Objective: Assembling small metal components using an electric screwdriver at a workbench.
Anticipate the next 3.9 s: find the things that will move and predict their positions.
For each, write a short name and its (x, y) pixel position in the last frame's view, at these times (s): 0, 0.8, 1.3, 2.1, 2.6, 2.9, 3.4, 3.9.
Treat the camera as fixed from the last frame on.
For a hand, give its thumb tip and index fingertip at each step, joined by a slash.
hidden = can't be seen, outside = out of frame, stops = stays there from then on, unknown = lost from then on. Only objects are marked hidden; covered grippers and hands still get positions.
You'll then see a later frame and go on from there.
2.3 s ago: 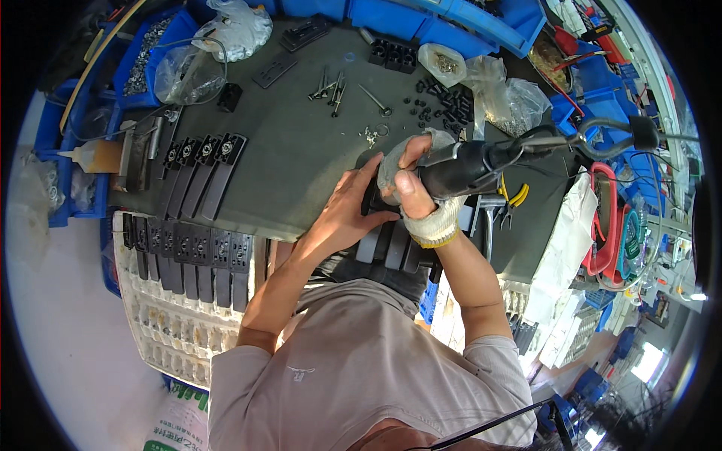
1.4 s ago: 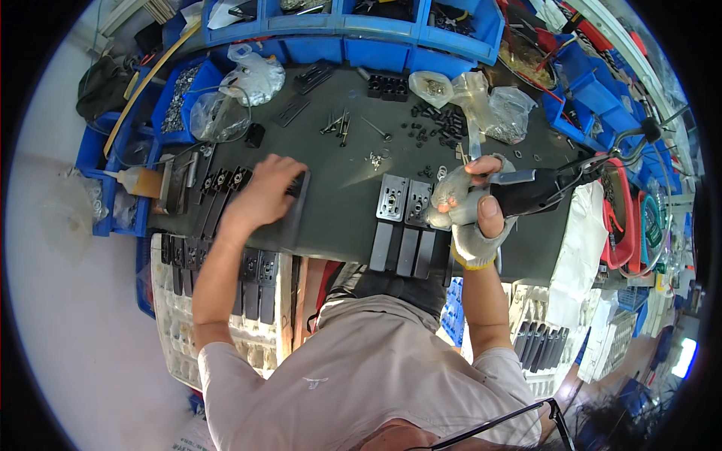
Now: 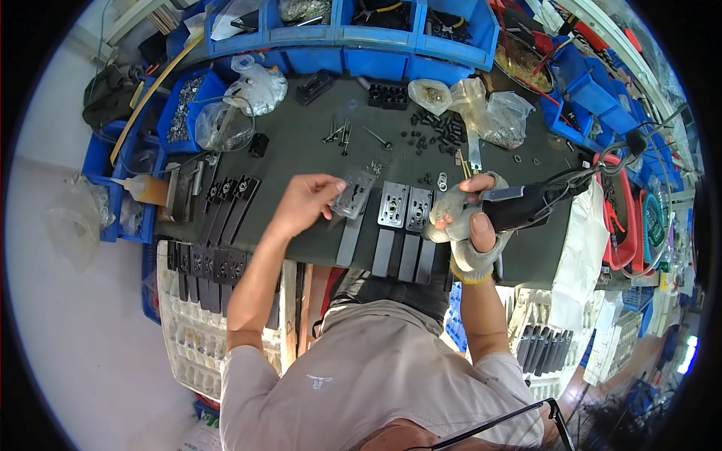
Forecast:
electric screwdriver: (508, 210) (504, 213) (506, 214) (507, 213) (496, 184) (470, 179) (462, 185) (391, 160)
black lever handle: (350, 232) (349, 233) (349, 233) (356, 246) stops
left hand: (341, 185)/(344, 187) (360, 194)/(352, 188) (360, 194)/(354, 186) (341, 172)/(342, 168) (361, 164)/(359, 158) (355, 196)/(363, 210) (359, 200)/(368, 219) (373, 236)/(352, 177)
right hand: (469, 219)/(467, 183) (470, 224)/(461, 187) (474, 226)/(464, 190) (473, 225)/(459, 191) (453, 196)/(448, 159) (430, 192)/(416, 150) (414, 196)/(407, 154) (343, 179)/(349, 165)

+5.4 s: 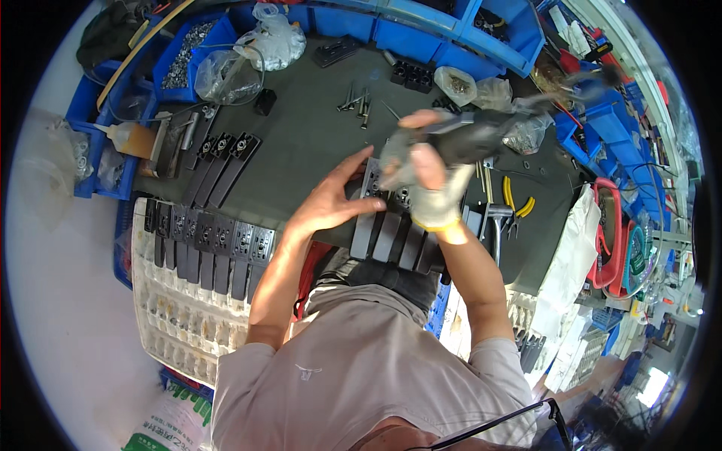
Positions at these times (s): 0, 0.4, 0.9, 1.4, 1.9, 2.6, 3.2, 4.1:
electric screwdriver: (457, 141) (534, 171) (517, 158) (508, 166) (494, 159) (442, 130) (438, 131) (551, 193)
black lever handle: (232, 170) (232, 170) (232, 170) (232, 170) (232, 170) (232, 170) (232, 170) (246, 152)
left hand: (382, 200)/(373, 150) (376, 140)/(380, 129) (375, 130)/(374, 129) (369, 168)/(379, 177) (373, 165)/(383, 168) (388, 210)/(365, 154) (390, 209)/(364, 153) (249, 147)/(238, 128)
right hand: (406, 149)/(408, 124) (500, 166)/(480, 135) (477, 145)/(472, 121) (464, 162)/(454, 124) (449, 150)/(452, 121) (392, 134)/(400, 122) (385, 139)/(395, 125) (530, 193)/(511, 153)

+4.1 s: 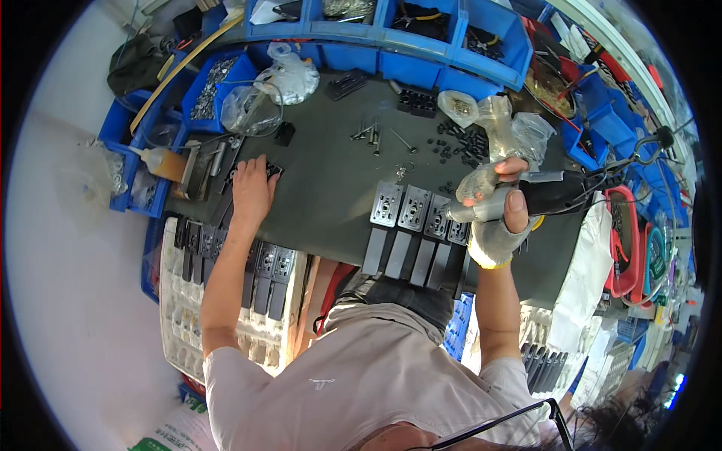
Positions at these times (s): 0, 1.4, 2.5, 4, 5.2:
electric screwdriver: (537, 196) (548, 209) (542, 229) (536, 224) (460, 180)
black lever handle: (271, 178) (362, 202) (352, 225) (343, 247) (343, 247)
perforated metal plate: (346, 83) (349, 96) (364, 189) (354, 204) (354, 204)
left hand: (274, 175)/(264, 157) (359, 116)/(332, 105) (362, 191)/(352, 186) (389, 160)/(391, 153) (359, 207)/(368, 197)
right hand: (513, 198)/(498, 165) (527, 213)/(512, 180) (517, 237)/(502, 198) (512, 231)/(498, 193) (394, 189)/(394, 159)

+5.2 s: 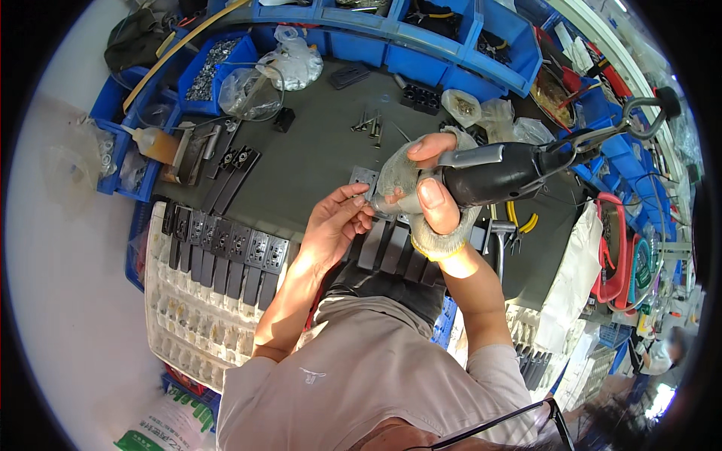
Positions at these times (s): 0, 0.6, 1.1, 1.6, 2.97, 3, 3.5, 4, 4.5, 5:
electric screwdriver: (474, 178) (423, 152) (375, 144) (372, 150) (507, 149) (508, 149) (484, 162) (474, 163) (407, 129) (400, 135)
left hand: (359, 198)/(367, 188) (326, 190)/(329, 182) (369, 221)/(341, 180) (370, 220)/(351, 188) (396, 162)/(394, 157) (395, 162)/(394, 157) (356, 183)/(362, 196) (360, 185)/(365, 203) (373, 211)/(348, 173) (377, 212)/(349, 178)
right hand: (408, 183)/(406, 152) (360, 169)/(367, 147) (333, 162)/(339, 148) (328, 170)/(334, 159) (475, 140)/(480, 122) (474, 138)/(478, 122) (440, 163)/(434, 130) (423, 164)/(420, 137) (364, 138)/(373, 126) (357, 147)/(364, 136)

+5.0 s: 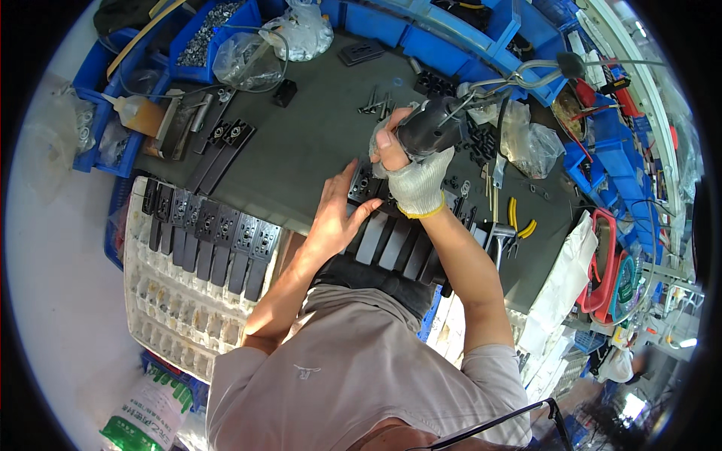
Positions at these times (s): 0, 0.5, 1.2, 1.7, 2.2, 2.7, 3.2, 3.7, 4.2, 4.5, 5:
electric screwdriver: (424, 130) (424, 127) (547, 203) (549, 206) (556, 225) (556, 235) (556, 234) (557, 236) (555, 239) (556, 260) (552, 262)
black lever handle: (224, 156) (224, 156) (237, 134) (231, 130) (347, 182) (347, 209) stops
black lever handle: (208, 156) (208, 156) (208, 156) (250, 163) (330, 179) (340, 218) (344, 212) (378, 187) stops
perforated metal plate: (361, 52) (361, 52) (361, 52) (361, 52) (361, 52) (361, 52) (361, 52) (365, 51) (362, 47) (366, 106) (361, 177)
left hand: (380, 204)/(352, 164) (375, 199)/(351, 165) (249, 138)/(243, 136) (245, 134)/(218, 114) (356, 188)/(323, 161) (328, 196)/(341, 159) (320, 188)/(341, 154) (358, 73)/(351, 54) (358, 52)/(345, 40) (350, 99)/(351, 106) (349, 175)/(343, 166)
right hand: (374, 135)/(383, 124) (375, 135)/(386, 115) (522, 194)/(512, 159) (535, 196)/(524, 161) (531, 219)/(525, 184) (528, 227)/(530, 195) (529, 229)/(526, 195) (532, 233)/(528, 199) (532, 235)/(528, 203) (532, 258)/(530, 222) (529, 263)/(525, 221)

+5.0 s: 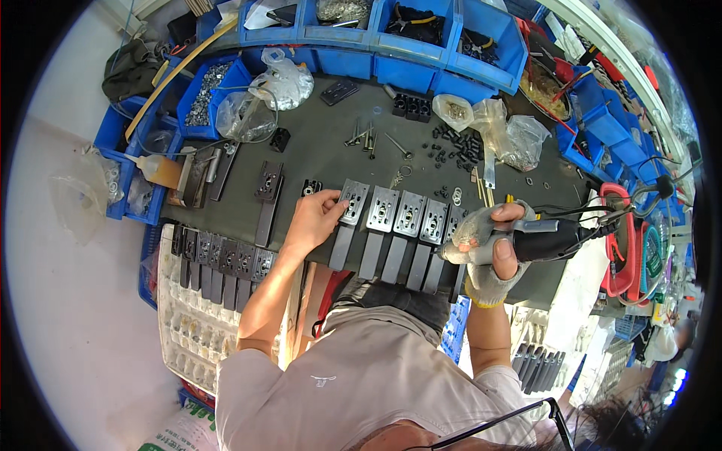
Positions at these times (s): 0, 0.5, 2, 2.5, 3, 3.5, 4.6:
electric screwdriver: (530, 241) (528, 239) (532, 195) (473, 181) (472, 183) (390, 146) (363, 162)
left hand: (346, 203)/(342, 196) (349, 202)/(340, 191) (397, 159)/(392, 162) (356, 197)/(364, 212) (358, 197)/(365, 214) (365, 231)/(337, 195) (366, 227)/(346, 204)
right hand: (500, 246)/(498, 209) (494, 243)/(491, 209) (487, 190)/(482, 156) (406, 192)/(412, 152) (404, 188)/(415, 155) (339, 164)/(348, 146) (320, 182)/(329, 170)

